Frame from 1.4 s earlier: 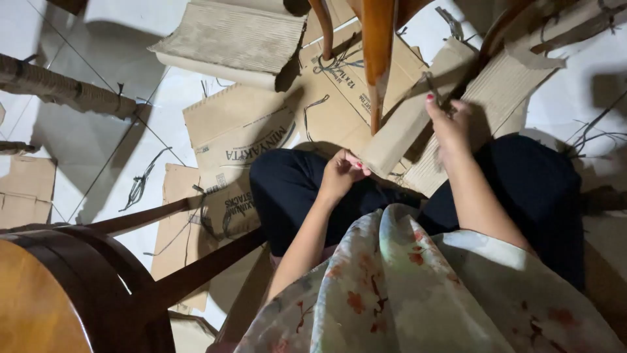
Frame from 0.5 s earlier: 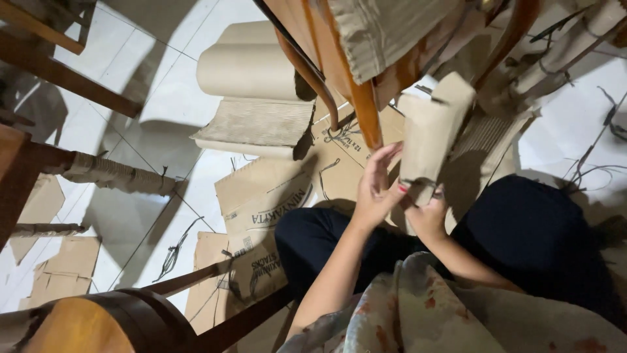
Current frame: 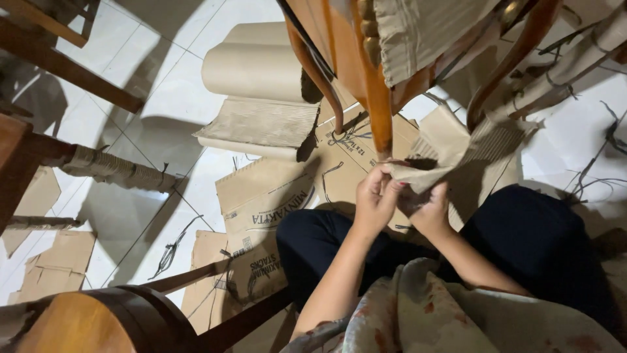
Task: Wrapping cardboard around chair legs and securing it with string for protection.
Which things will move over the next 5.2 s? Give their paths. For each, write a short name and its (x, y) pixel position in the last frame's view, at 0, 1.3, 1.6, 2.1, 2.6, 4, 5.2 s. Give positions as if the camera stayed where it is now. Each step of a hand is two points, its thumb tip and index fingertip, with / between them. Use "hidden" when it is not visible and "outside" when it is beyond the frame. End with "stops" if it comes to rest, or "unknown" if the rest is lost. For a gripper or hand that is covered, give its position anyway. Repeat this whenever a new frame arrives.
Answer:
brown corrugated cardboard piece: (431, 155) (399, 161) (410, 160) (429, 177) (410, 141) (390, 140) (406, 159)
dark plastic string: (421, 199) (430, 155) (443, 156) (496, 179) (434, 159) (397, 187) (429, 139)
left hand: (411, 178)/(402, 175) (359, 162)/(355, 154) (370, 164)/(355, 144) (394, 201)/(374, 164) (358, 149)/(345, 142) (372, 147)/(363, 124) (379, 145)/(364, 127)
right hand: (385, 183)/(415, 165) (406, 163)/(418, 132) (408, 156)/(427, 115) (448, 195)/(427, 145) (404, 139)/(423, 121) (395, 146)/(395, 126) (429, 152)/(442, 141)

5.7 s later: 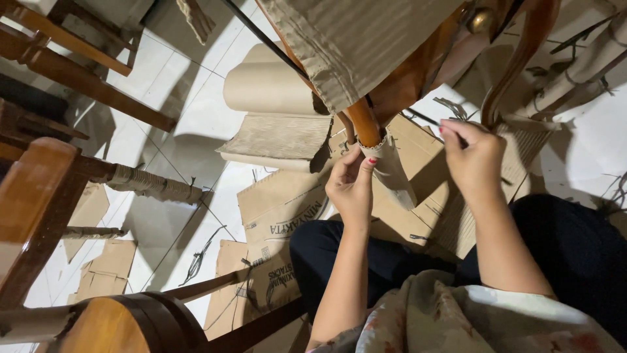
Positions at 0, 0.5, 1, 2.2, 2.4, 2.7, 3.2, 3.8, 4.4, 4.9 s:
brown corrugated cardboard piece: (390, 172) (385, 169) (385, 171) (380, 164) (382, 163) (392, 184) stops
dark plastic string: (436, 124) (393, 134) (336, 137) (379, 193) (392, 198) (401, 169) (400, 166) (373, 180) (375, 181) (387, 165)
left hand: (372, 158)/(355, 147) (375, 156)/(359, 150) (371, 155)/(353, 143) (381, 199)/(385, 194) (393, 191)/(398, 190) (388, 164)/(383, 156) (390, 166)/(405, 163) (378, 163)/(393, 166) (385, 167)/(394, 160) (391, 165)/(394, 158)
right hand: (440, 131)/(437, 125) (401, 139)/(396, 137) (366, 159)/(375, 142) (366, 161)/(381, 152) (389, 152)/(393, 150) (411, 167)/(403, 169) (400, 177)/(392, 183) (393, 171)/(385, 161) (401, 156)/(398, 160) (397, 163)/(392, 166)

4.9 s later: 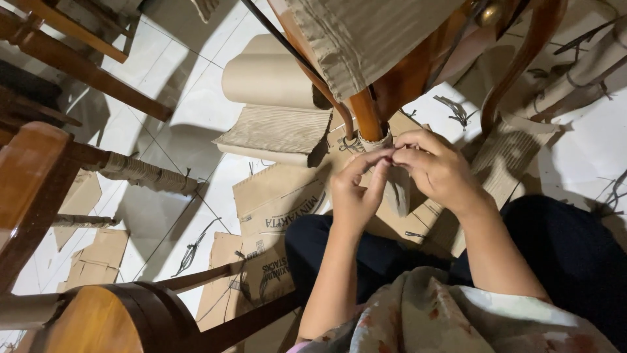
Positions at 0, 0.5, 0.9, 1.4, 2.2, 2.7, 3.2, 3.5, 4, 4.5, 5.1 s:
dark plastic string: (386, 159) (387, 179) (389, 179) (385, 178) (379, 165) (378, 173) (372, 170) (372, 168) (375, 160) (384, 153) (377, 160)
left hand: (390, 159)/(393, 152) (380, 167)/(391, 171) (379, 169)/(389, 174) (381, 170)/(387, 175) (376, 168)/(371, 169) (386, 166)/(381, 167) (376, 160)/(372, 164) (374, 161)/(367, 168) (357, 155)/(355, 159) (373, 154)/(364, 155) (375, 166)/(375, 170)
right hand: (396, 157)/(391, 160) (395, 155)/(392, 167) (388, 156)/(378, 162) (386, 159)/(377, 167) (387, 170)/(386, 157) (391, 182)/(389, 161) (390, 188)/(391, 190) (379, 194)/(390, 201) (418, 158)/(415, 168) (407, 158)/(424, 173) (372, 178)/(370, 169)

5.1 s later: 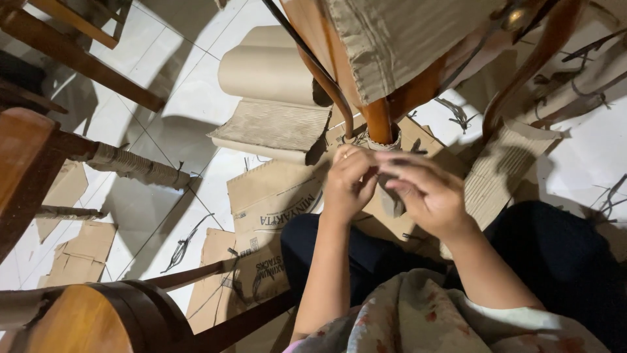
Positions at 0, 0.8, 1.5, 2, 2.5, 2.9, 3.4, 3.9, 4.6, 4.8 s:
dark plastic string: (384, 162) (388, 159) (368, 149) (372, 151) (380, 161) (375, 165) (381, 164) (391, 155) (391, 161) (391, 161)
left hand: (380, 167)/(380, 172) (383, 166)/(387, 173) (376, 166)/(356, 144) (377, 165)/(342, 141) (378, 172)/(345, 140) (375, 174)/(345, 151) (357, 170)/(338, 177) (338, 163)/(328, 170) (370, 228)/(364, 217) (369, 222)/(357, 207)
right hand: (380, 181)/(379, 171) (389, 162)/(391, 171) (392, 153)/(382, 159) (389, 156)/(384, 159) (385, 170)/(384, 168) (377, 172)/(379, 174) (399, 154)/(402, 159) (425, 146)/(426, 146) (420, 228)/(418, 228) (422, 230)/(419, 231)

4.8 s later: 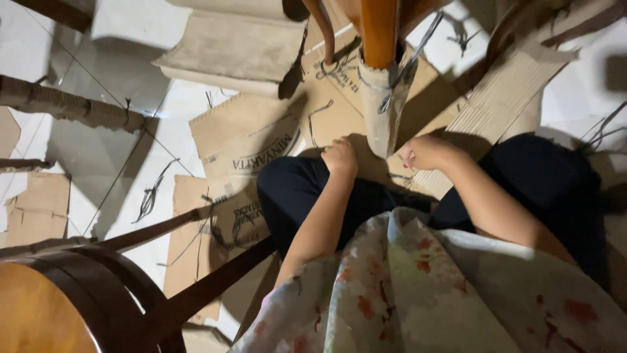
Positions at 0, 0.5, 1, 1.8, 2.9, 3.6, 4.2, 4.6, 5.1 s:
thin grey plastic string: (402, 159) (393, 162) (373, 154) (487, 97) (410, 95) (401, 80) (331, 142) (335, 145) (335, 116)
left hand: (352, 158)/(340, 141) (352, 157)/(348, 149) (364, 144)/(370, 144) (410, 114)/(353, 87) (401, 104)/(389, 87) (380, 108)/(359, 76) (352, 106)/(355, 100) (353, 105)/(358, 92) (351, 88)/(360, 73)
right hand: (410, 165)/(406, 166) (399, 164)/(393, 161) (375, 169)/(387, 160) (536, 99)/(523, 102) (401, 64)/(401, 67) (384, 70)/(377, 77) (398, 96)/(394, 103) (364, 118)/(387, 70) (357, 99)/(394, 71)

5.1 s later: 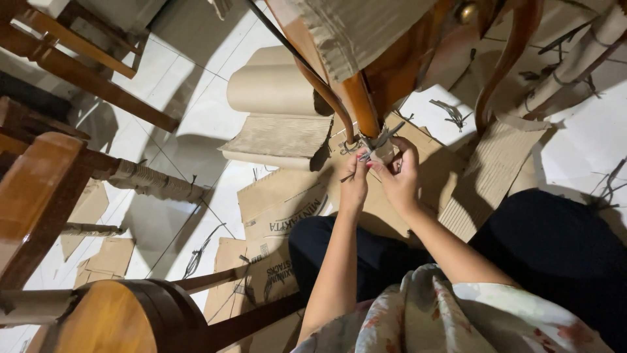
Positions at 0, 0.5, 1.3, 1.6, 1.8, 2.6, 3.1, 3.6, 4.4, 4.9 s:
thin grey plastic string: (350, 176) (354, 177) (392, 165) (396, 160) (400, 155) (391, 170) (388, 170) (389, 166) (369, 178) (376, 177)
left hand: (360, 155)/(367, 146) (361, 150)/(372, 147) (392, 176)/(392, 181) (393, 172)/(394, 171) (384, 169)/(397, 167) (382, 169)/(393, 172) (378, 169)/(380, 167) (377, 167)/(376, 168) (372, 173)/(375, 177) (384, 175)/(383, 177)
right hand: (365, 163)/(391, 143) (376, 169)/(387, 160) (385, 172)/(392, 171) (404, 160)/(402, 161) (403, 165)/(398, 165) (394, 170)/(390, 163) (395, 173)/(394, 169) (395, 165)/(394, 164) (382, 167)/(388, 163) (386, 168)/(386, 166)

